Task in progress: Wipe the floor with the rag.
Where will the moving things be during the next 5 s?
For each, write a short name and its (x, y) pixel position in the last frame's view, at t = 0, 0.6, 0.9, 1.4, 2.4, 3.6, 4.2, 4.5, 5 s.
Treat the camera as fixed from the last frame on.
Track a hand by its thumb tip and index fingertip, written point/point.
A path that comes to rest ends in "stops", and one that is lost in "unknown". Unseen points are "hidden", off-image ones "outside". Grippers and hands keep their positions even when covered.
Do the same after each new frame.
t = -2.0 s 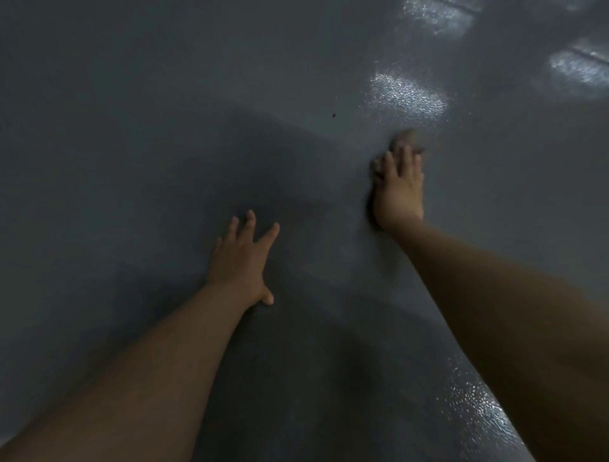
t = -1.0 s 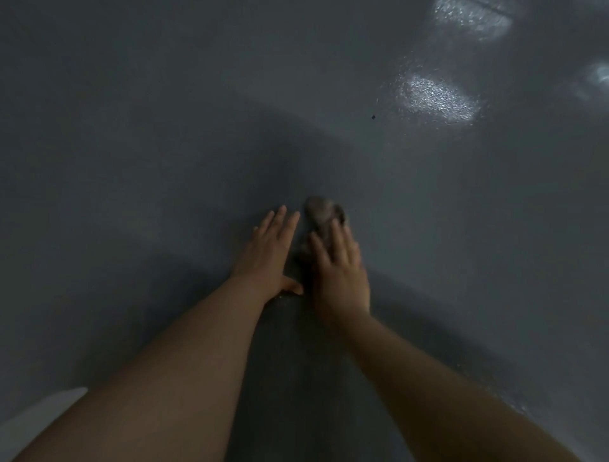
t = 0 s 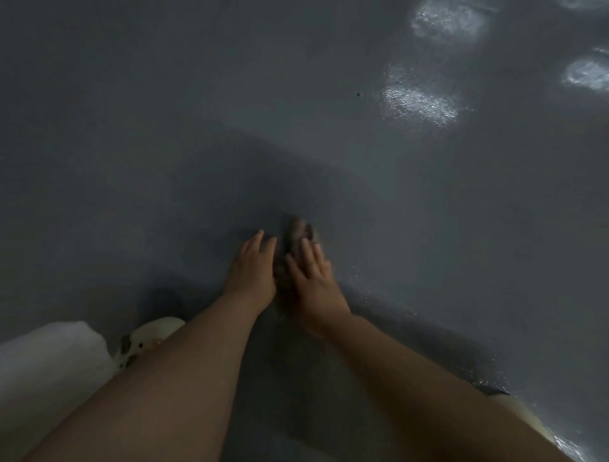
brown rag: (299, 257) (295, 276) (293, 290) (316, 268) (287, 231) (255, 169) (114, 218) (218, 205) (73, 239)
left hand: (274, 268)/(270, 228) (293, 280)/(281, 277) (282, 285)/(282, 276) (285, 258)/(286, 242) (344, 254)/(334, 214) (293, 186)/(293, 155) (155, 188)/(123, 181) (266, 218)/(256, 185) (111, 209)/(75, 205)
right hand: (291, 287)/(288, 245) (290, 280)/(300, 267) (301, 270)/(306, 278) (338, 251)/(342, 225) (360, 251)/(351, 225) (303, 216)/(318, 189) (303, 217)/(317, 191) (301, 216)/(317, 191) (259, 231)/(273, 205)

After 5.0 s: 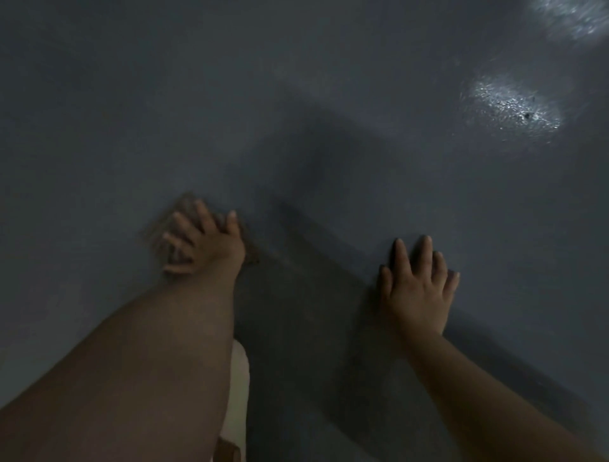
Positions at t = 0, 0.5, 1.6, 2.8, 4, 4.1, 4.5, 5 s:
brown rag: (194, 236) (304, 255) (393, 290) (390, 339) (237, 319) (202, 330) (300, 365) (382, 399)
left hand: (232, 211)/(198, 201) (357, 274)/(343, 232) (435, 351)/(444, 301) (430, 407)/(438, 351) (272, 321)/(246, 290) (236, 319)/(202, 299) (364, 389)/(338, 344) (323, 388)/(325, 351)
right hand: (385, 266)/(401, 236) (383, 281)/(399, 251) (466, 321)/(481, 298) (463, 398)/(478, 358) (412, 388)/(428, 351) (412, 388)/(427, 350) (417, 387)/(427, 350) (352, 419)/(362, 379)

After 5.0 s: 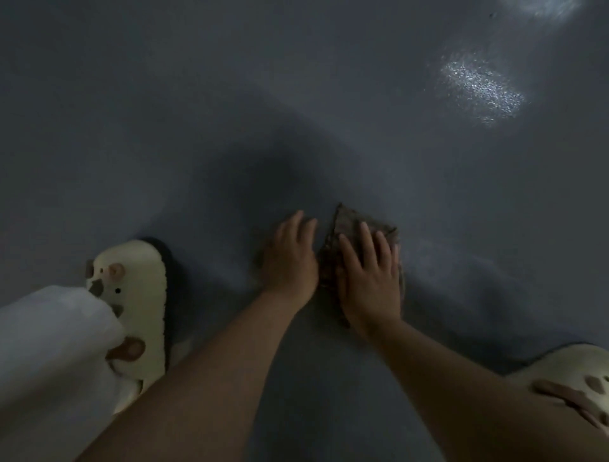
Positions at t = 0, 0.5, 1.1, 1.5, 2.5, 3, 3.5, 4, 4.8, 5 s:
brown rag: (362, 252) (366, 205) (276, 159) (301, 62) (181, 233) (334, 169) (373, 200) (287, 280) (408, 248) (338, 298)
left hand: (310, 244)/(311, 218) (256, 232)/(227, 187) (203, 216)/(166, 150) (203, 214)/(172, 149) (109, 175)/(109, 153) (255, 210)/(252, 157) (247, 203)/(251, 170) (275, 210)/(286, 175) (317, 264)/(328, 202) (315, 243)/(327, 201)
right hand: (336, 268)/(344, 243) (328, 209)/(336, 180) (251, 187)/(243, 173) (266, 57)/(274, 35) (130, 264)/(123, 249) (304, 171)/(310, 145) (338, 187)/(355, 165) (255, 307)/(248, 288) (371, 249)/(382, 224) (300, 320)/(301, 294)

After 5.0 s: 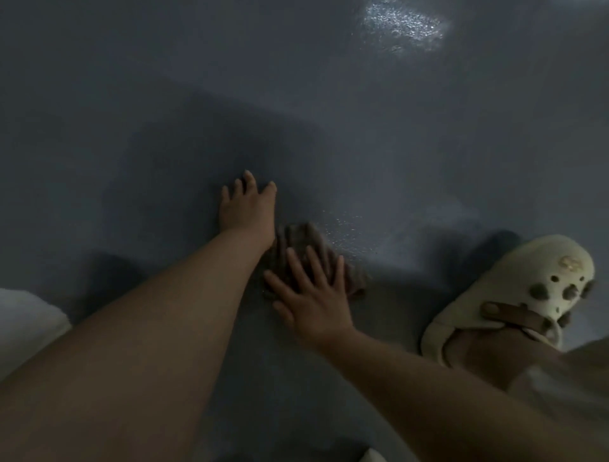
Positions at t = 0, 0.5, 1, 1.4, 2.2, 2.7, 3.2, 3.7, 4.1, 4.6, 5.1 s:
brown rag: (308, 268) (423, 175) (289, 281) (415, 174) (367, 232) (445, 196) (389, 258) (532, 197) (431, 275) (549, 216) (446, 281)
left hand: (269, 222)/(268, 178) (263, 228)/(268, 179) (255, 219)/(268, 177) (261, 220)/(268, 176) (307, 227)/(305, 183) (363, 226)/(366, 179) (388, 229)/(399, 183) (400, 253)/(421, 202) (404, 249)/(421, 203) (398, 262)/(415, 206) (394, 259)/(410, 207)
right hand: (277, 301)/(272, 276) (394, 177)/(398, 150) (270, 319)/(260, 300) (398, 185)/(396, 160) (362, 253)/(348, 234) (417, 205)/(422, 177) (360, 291)/(348, 267) (506, 205)/(517, 183) (401, 306)/(406, 280) (529, 216)/(540, 196) (425, 302)/(426, 276)

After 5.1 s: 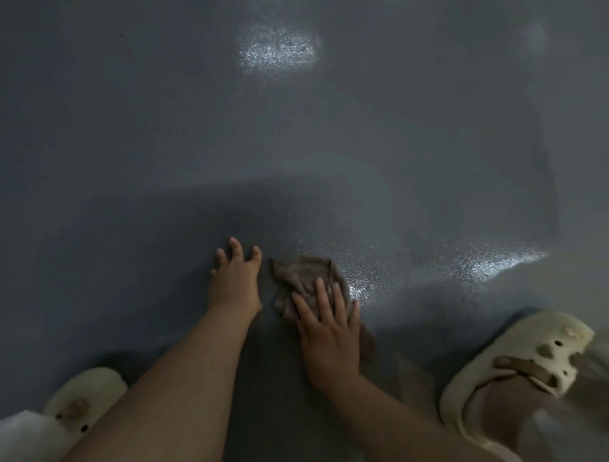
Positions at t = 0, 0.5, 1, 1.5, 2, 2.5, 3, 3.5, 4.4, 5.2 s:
brown rag: (314, 295) (416, 229) (341, 290) (414, 276) (436, 269) (456, 306) (525, 264) (523, 271) (537, 162) (448, 88)
left hand: (257, 298)/(254, 243) (259, 303)/(255, 243) (257, 305)/(254, 242) (254, 298)/(250, 241) (379, 296)/(395, 248) (412, 304)/(438, 256) (411, 303)/(437, 253) (434, 276)/(442, 235) (413, 210)/(407, 145) (410, 209)/(404, 146)
right hand: (300, 326)/(296, 299) (390, 238)/(401, 215) (346, 315)/(335, 295) (384, 290)/(391, 268) (432, 288)/(431, 264) (432, 327)/(438, 309) (501, 275)/(512, 257) (497, 271)/(519, 258) (513, 161)/(527, 149) (430, 95)/(431, 78)

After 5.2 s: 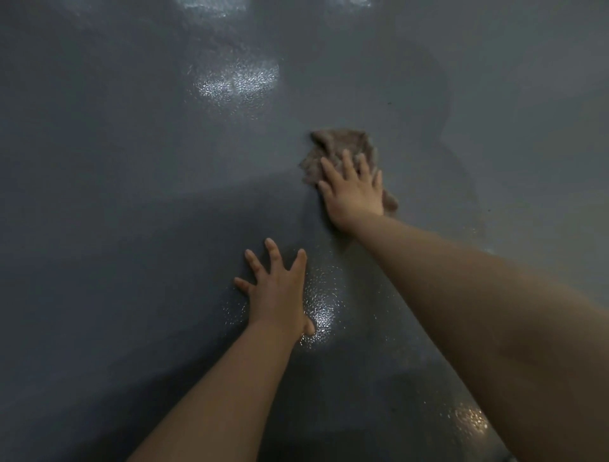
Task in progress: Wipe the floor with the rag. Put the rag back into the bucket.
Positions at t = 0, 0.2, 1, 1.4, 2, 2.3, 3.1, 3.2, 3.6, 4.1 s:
brown rag: (344, 166) (304, 223) (266, 417) (271, 434) (287, 375) outside hidden hidden hidden hidden
left hand: (312, 326)/(299, 243) (290, 303)/(266, 240) (229, 411)/(218, 372) (241, 412)/(231, 404) (251, 341)/(252, 337) (263, 412)/(262, 395) unknown
right hand: (322, 178)/(324, 154) (282, 248)/(280, 219) outside/(252, 458) (284, 420)/(294, 385) (296, 349)/(297, 346) (350, 436)/(339, 446) unknown

